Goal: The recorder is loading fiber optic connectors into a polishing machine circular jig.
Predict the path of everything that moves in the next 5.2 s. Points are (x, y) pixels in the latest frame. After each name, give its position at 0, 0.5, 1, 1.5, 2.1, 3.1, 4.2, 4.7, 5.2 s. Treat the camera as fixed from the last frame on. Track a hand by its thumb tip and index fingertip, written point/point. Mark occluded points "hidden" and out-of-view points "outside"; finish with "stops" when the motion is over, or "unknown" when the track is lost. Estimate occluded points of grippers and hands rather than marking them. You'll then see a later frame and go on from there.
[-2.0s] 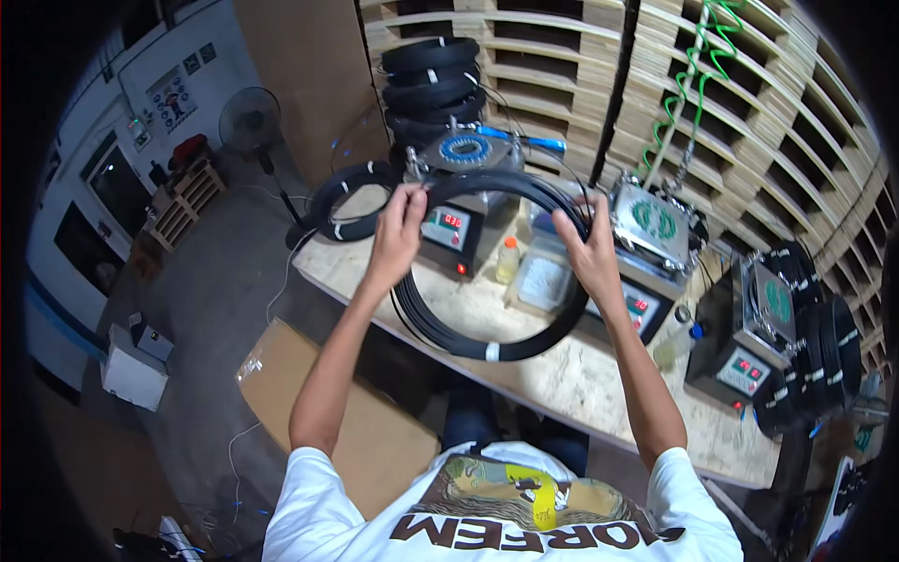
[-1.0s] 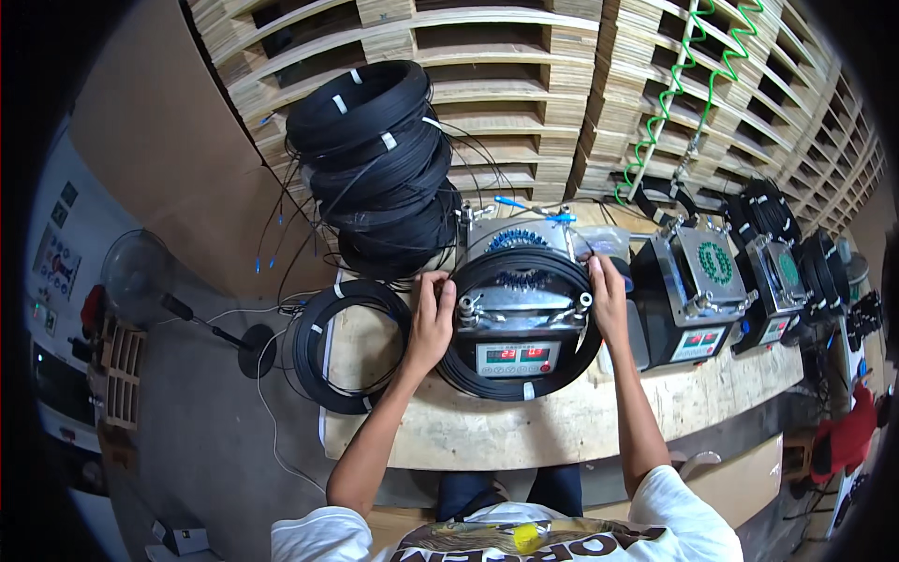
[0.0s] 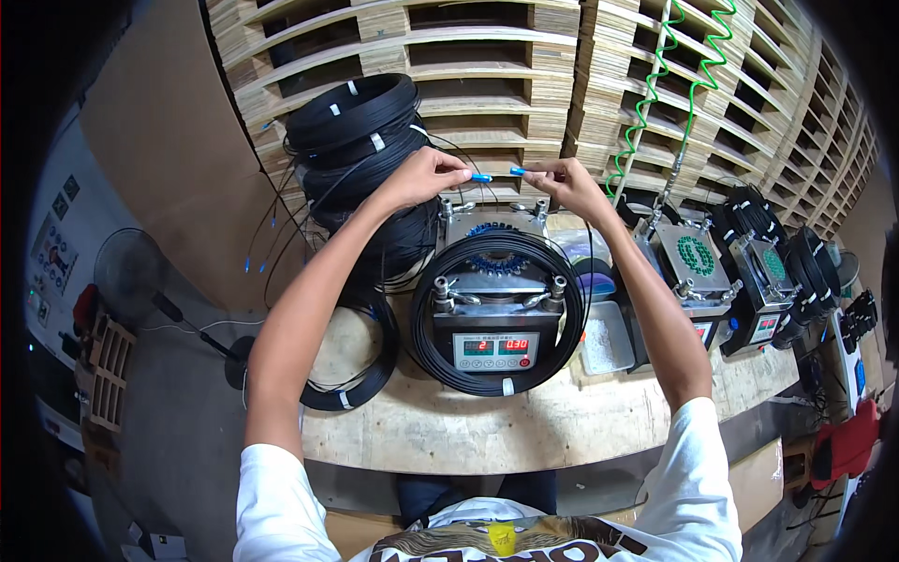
left hand: (475, 177)/(474, 175) (481, 219)/(479, 212) (482, 215)/(484, 213) (486, 225)/(475, 223) (512, 204)/(497, 209) (496, 213)/(518, 220) (443, 193)/(443, 201) (445, 193)/(443, 208) (443, 198)/(447, 195)
right hand: (534, 180)/(531, 175) (525, 224)/(527, 217) (521, 217)/(511, 210) (518, 228)/(520, 219) (532, 178)/(537, 183) (542, 195)/(540, 201) (534, 223)/(551, 186) (540, 220)/(559, 190) (540, 219)/(557, 190)

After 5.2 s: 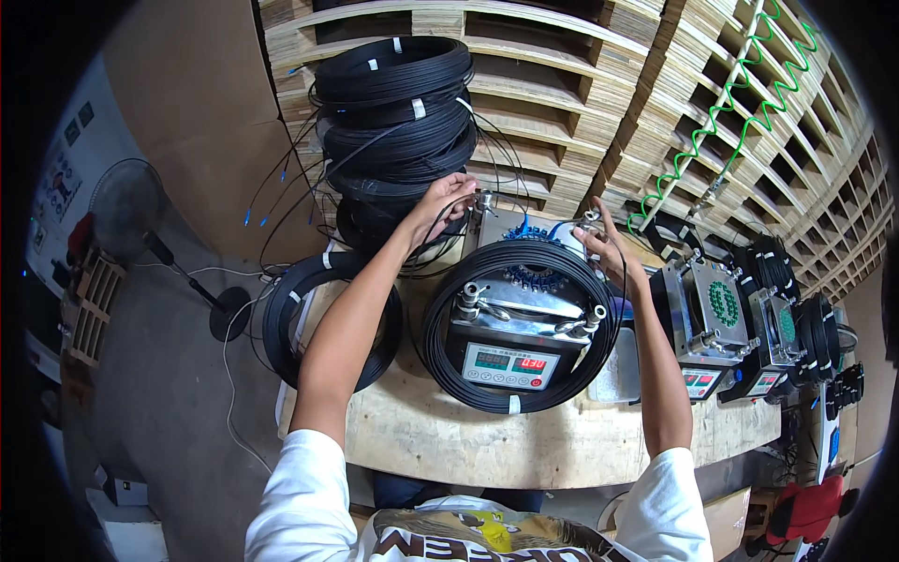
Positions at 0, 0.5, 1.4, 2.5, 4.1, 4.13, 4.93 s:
metal clamp lever: (490, 311) (490, 311) (449, 308) (445, 295) (454, 292) stops
metal clamp lever: (573, 325) (573, 325) (567, 324) (595, 337) (607, 325) stops
left hand: (479, 184)/(483, 180) (515, 314)/(506, 280) (443, 308)/(437, 289) (448, 292)/(441, 297) (450, 290)/(445, 294) (449, 289)/(444, 293) (441, 302)/(438, 291)
right hand: (581, 229)/(600, 201) (662, 236)/(670, 222) (572, 340)/(579, 305) (595, 339)/(595, 334) (565, 365)/(580, 351) (555, 368)/(569, 354) (549, 367)/(562, 354)

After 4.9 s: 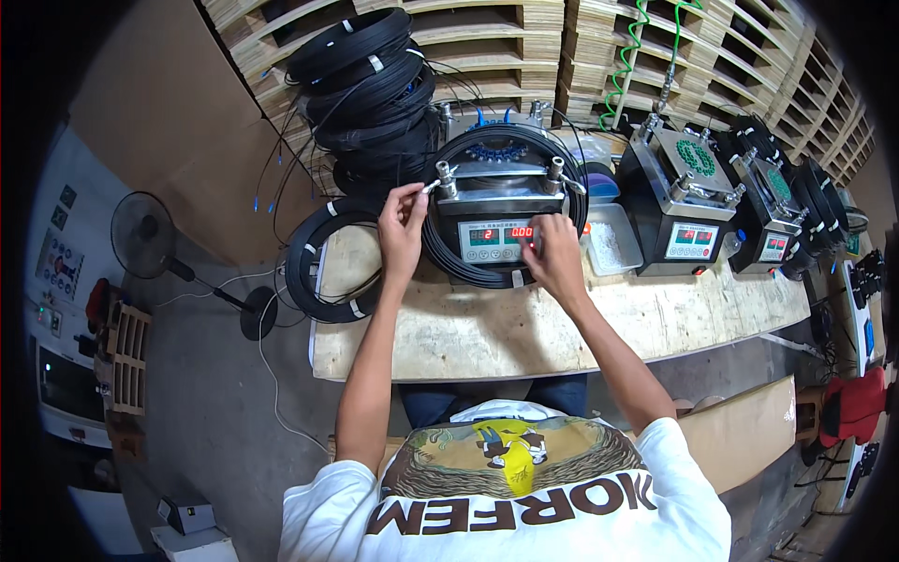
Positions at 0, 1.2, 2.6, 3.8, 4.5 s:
left hand: (422, 198)/(420, 193) (423, 203)/(414, 195) (434, 111)/(438, 113) (436, 119)/(425, 109) (410, 109)/(431, 126)
right hand: (538, 242)/(545, 225) (597, 178)/(594, 177) (543, 103)/(538, 107) (562, 100)/(550, 116) (563, 101)/(548, 124)

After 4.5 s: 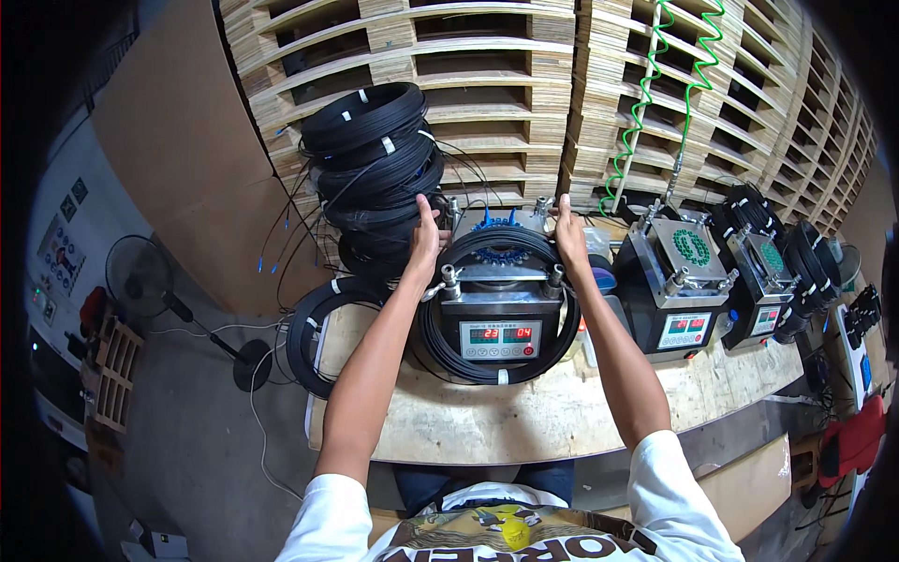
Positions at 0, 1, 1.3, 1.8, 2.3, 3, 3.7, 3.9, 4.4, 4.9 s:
left hand: (421, 196)/(440, 211) (421, 191)/(424, 202) (425, 193)/(425, 200) (421, 194)/(416, 197) (416, 196)/(418, 202) (410, 200)/(414, 207) (415, 198)/(420, 206) (415, 198)/(419, 205) (423, 198)/(430, 203) (428, 198)/(437, 200)
right hand: (568, 195)/(552, 215) (575, 197)/(561, 199) (579, 198)/(576, 195) (575, 196)/(568, 191) (581, 202)/(571, 193) (582, 202)/(569, 193) (584, 202)/(576, 191) (583, 203)/(576, 191) (576, 203)/(563, 199) (572, 205)/(565, 199)

